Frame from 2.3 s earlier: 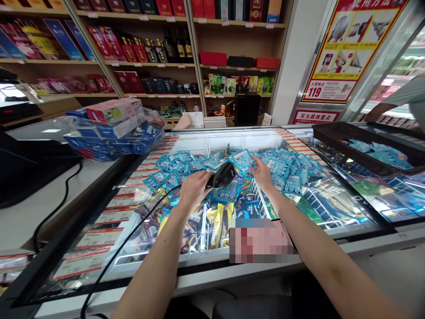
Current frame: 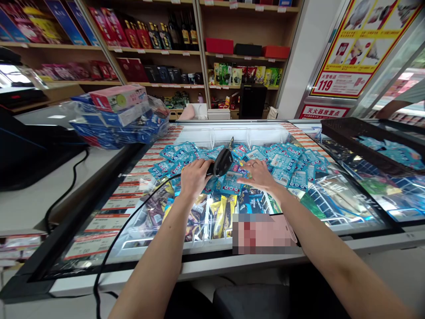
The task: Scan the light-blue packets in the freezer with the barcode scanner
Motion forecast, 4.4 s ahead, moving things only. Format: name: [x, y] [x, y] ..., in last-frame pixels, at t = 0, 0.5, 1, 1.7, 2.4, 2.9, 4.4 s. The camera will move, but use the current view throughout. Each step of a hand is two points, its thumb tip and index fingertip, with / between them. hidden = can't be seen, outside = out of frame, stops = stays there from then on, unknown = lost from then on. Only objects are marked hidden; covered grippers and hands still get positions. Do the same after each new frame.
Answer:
black barcode scanner: [221, 163] [222, 162] [224, 164] [228, 167] [231, 171] [231, 171] [208, 156]
light-blue packet: [242, 174] [243, 168] [249, 158] [253, 160] [255, 160] [254, 160] [257, 157]
left hand: [212, 174]/[213, 163] [213, 172]/[213, 162] [215, 173]/[215, 164] [217, 176]/[219, 166] [220, 181]/[222, 170] [220, 181]/[222, 170] [202, 168]/[200, 157]
right hand: [238, 181]/[240, 170] [242, 177]/[247, 163] [255, 161]/[263, 145] [263, 155]/[260, 153] [265, 155]/[262, 152] [265, 154]/[262, 152] [257, 164]/[251, 158]

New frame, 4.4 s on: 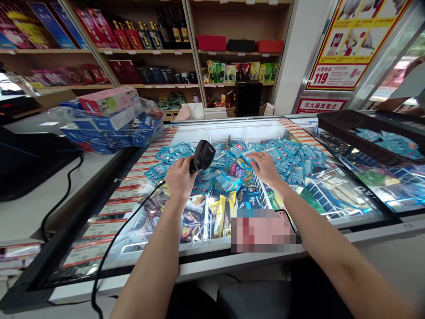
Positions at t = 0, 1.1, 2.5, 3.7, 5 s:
black barcode scanner: [203, 156] [201, 157] [224, 166] [217, 165] [205, 160]
light-blue packet: hidden [227, 163] [248, 149] [281, 146] hidden
left hand: [197, 169]/[194, 158] [195, 169]/[192, 159] [214, 178]/[215, 167] [208, 175]/[209, 166] [199, 172]/[195, 162]
right hand: [253, 162]/[247, 157] [238, 163]/[237, 164] [253, 155]/[259, 156] [273, 147]/[275, 144] [236, 174]/[233, 166]

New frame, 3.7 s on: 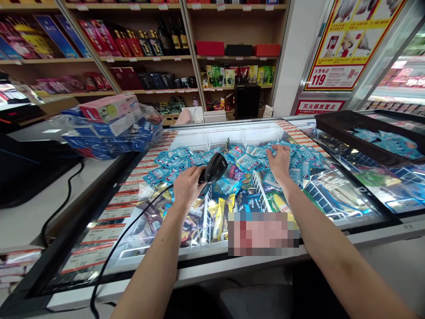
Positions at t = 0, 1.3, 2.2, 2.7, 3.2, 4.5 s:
black barcode scanner: [214, 168] [202, 164] [203, 164] [218, 171] [220, 171] [212, 168]
light-blue packet: hidden [232, 169] [237, 161] [241, 155] [242, 155] [262, 147]
left hand: [206, 179]/[206, 169] [196, 176]/[193, 167] [197, 176]/[194, 166] [207, 181]/[208, 171] [208, 183]/[210, 172] [204, 178]/[204, 169]
right hand: [270, 149]/[272, 147] [234, 178]/[231, 169] [241, 168]/[241, 153] [250, 160]/[252, 153] [251, 160]/[254, 152] [267, 152]/[267, 142]

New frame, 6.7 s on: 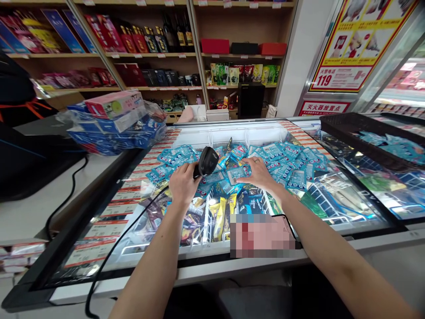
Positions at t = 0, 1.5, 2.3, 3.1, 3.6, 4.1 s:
black barcode scanner: [207, 162] [225, 171] [225, 171] [223, 171] [221, 172] [218, 182]
light-blue packet: [240, 174] [247, 159] [261, 160] hidden hidden hidden
left hand: [201, 174]/[198, 164] [215, 183]/[216, 172] [215, 182]/[216, 172] [213, 181]/[214, 172] [212, 182]/[212, 172] [206, 192]/[210, 180]
right hand: [239, 180]/[243, 162] [253, 158]/[255, 155] [260, 157]/[259, 153] [252, 169]/[257, 158] [263, 168]/[269, 157] [254, 166]/[252, 159]

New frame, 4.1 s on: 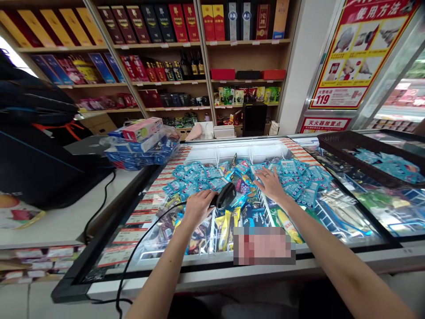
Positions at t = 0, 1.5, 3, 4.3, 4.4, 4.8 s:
black barcode scanner: [225, 196] [200, 192] [236, 178] [242, 183] [242, 183] [235, 179]
light-blue packet: hidden hidden hidden [266, 167] [266, 166] [282, 165]
left hand: [214, 205]/[218, 194] [191, 205]/[191, 194] [230, 188]/[229, 180] [235, 193]/[234, 184] [234, 192]/[234, 184] [229, 190]/[228, 181]
right hand: [256, 182]/[254, 176] [217, 192]/[221, 180] unknown

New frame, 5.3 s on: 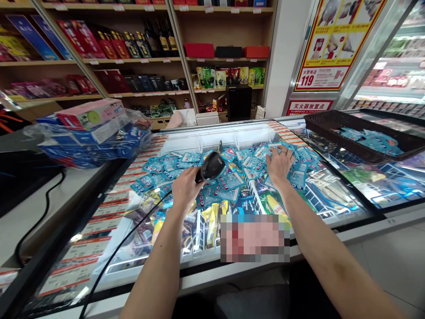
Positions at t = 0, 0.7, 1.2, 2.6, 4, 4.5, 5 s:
black barcode scanner: [211, 167] [203, 166] [206, 167] [219, 174] [213, 171] [210, 170] [199, 166]
light-blue packet: hidden [229, 179] [248, 166] [247, 155] [281, 148] [270, 154] hidden
left hand: [205, 179]/[202, 170] [197, 179]/[195, 170] [199, 180]/[197, 170] [211, 186]/[211, 176] [206, 183]/[205, 173] [203, 182]/[201, 172] [196, 178]/[192, 169]
right hand: [270, 155]/[271, 150] [232, 189]/[226, 173] [244, 164]/[249, 162] [252, 160]/[256, 161] [284, 151]/[292, 144] [264, 156]/[265, 152] [227, 190]/[225, 178]

